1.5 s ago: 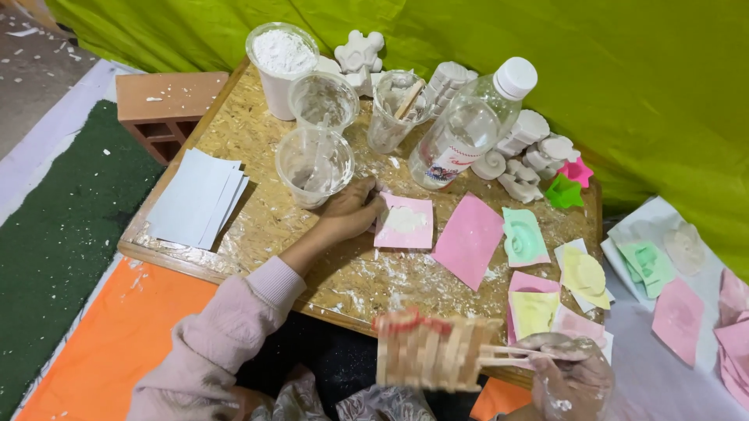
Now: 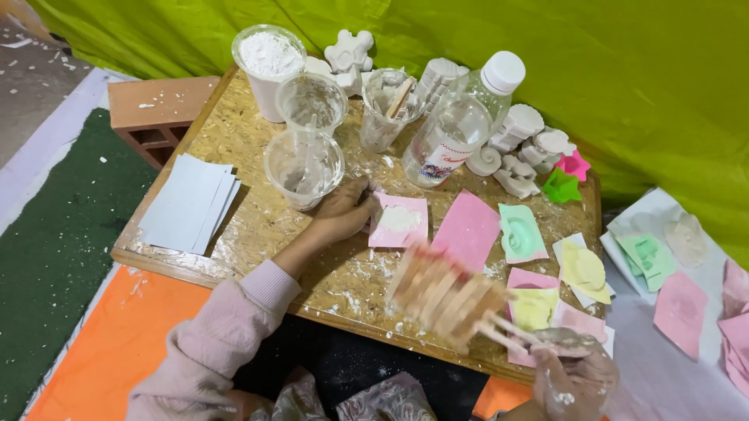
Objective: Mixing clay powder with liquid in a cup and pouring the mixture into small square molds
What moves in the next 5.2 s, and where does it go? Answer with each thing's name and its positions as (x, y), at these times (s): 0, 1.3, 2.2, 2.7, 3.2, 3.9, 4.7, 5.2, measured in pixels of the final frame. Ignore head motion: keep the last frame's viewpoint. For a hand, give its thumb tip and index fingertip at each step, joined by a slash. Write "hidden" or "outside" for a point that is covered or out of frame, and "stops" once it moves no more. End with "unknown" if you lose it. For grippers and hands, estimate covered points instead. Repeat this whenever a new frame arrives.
wooden craft-stick fan with red string: (447, 298) (449, 325) (444, 343) (480, 256) (494, 251) (536, 240) (435, 332) (502, 246)
left hand: (379, 197)/(369, 181) (379, 198)/(367, 177) (374, 200)/(382, 190) stops
right hand: (544, 339)/(556, 341) (553, 336)/(566, 347) (551, 339)/(567, 347) (544, 333)/(552, 342) (553, 326)/(560, 334) (554, 331)/(562, 364) (537, 342)/(553, 346) (541, 334)/(551, 345)

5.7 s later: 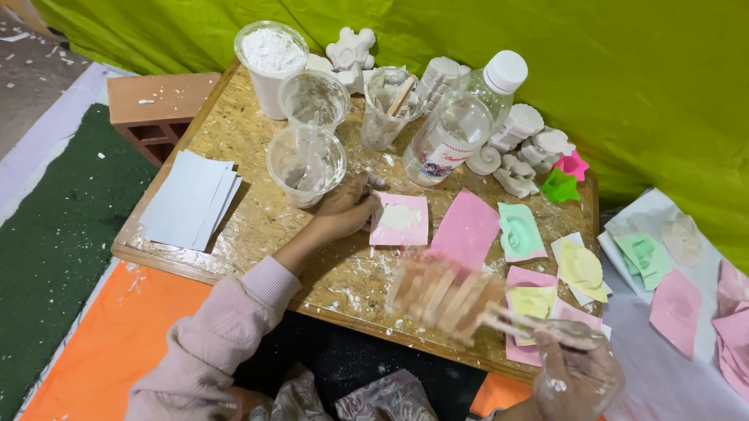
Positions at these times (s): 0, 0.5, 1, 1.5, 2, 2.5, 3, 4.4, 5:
wooden craft-stick fan with red string: (446, 297) (483, 266) (531, 257) (505, 281) (500, 278) (460, 300) (530, 247) (538, 245) (522, 246)
left hand: (376, 197)/(382, 190) (366, 258)/(371, 176) (384, 264)/(404, 171) (387, 263)/(391, 177) (380, 258)/(375, 165) (385, 251)/(376, 160) (385, 240)/(369, 164) (380, 234)/(367, 159) (383, 234)/(367, 160)
right hand: (537, 337)/(555, 343) (577, 320)/(586, 322) (602, 320)/(594, 323) (603, 327)/(603, 330) (588, 322)/(582, 327) (559, 316)/(567, 310) (573, 321)/(582, 306) (557, 309)/(567, 325) (551, 311)/(564, 323)

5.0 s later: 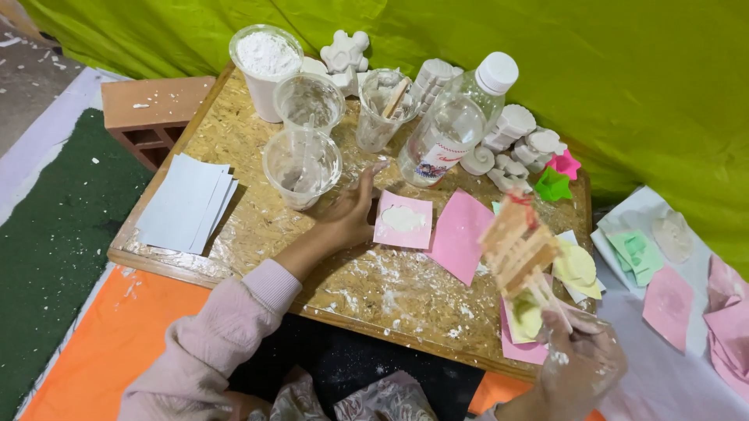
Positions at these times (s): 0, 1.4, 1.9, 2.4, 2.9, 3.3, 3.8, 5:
wooden craft-stick fan with red string: (518, 247) (454, 306) (540, 249) (421, 374) (511, 256) (535, 255) (415, 344) (445, 279)
right hand: (548, 311)/(561, 323) (543, 326)/(552, 337) (553, 315)/(561, 332) (521, 358)/(535, 354) (564, 328)/(570, 345) (558, 325)/(563, 349) (520, 347)/(532, 359) (526, 338)/(539, 340)

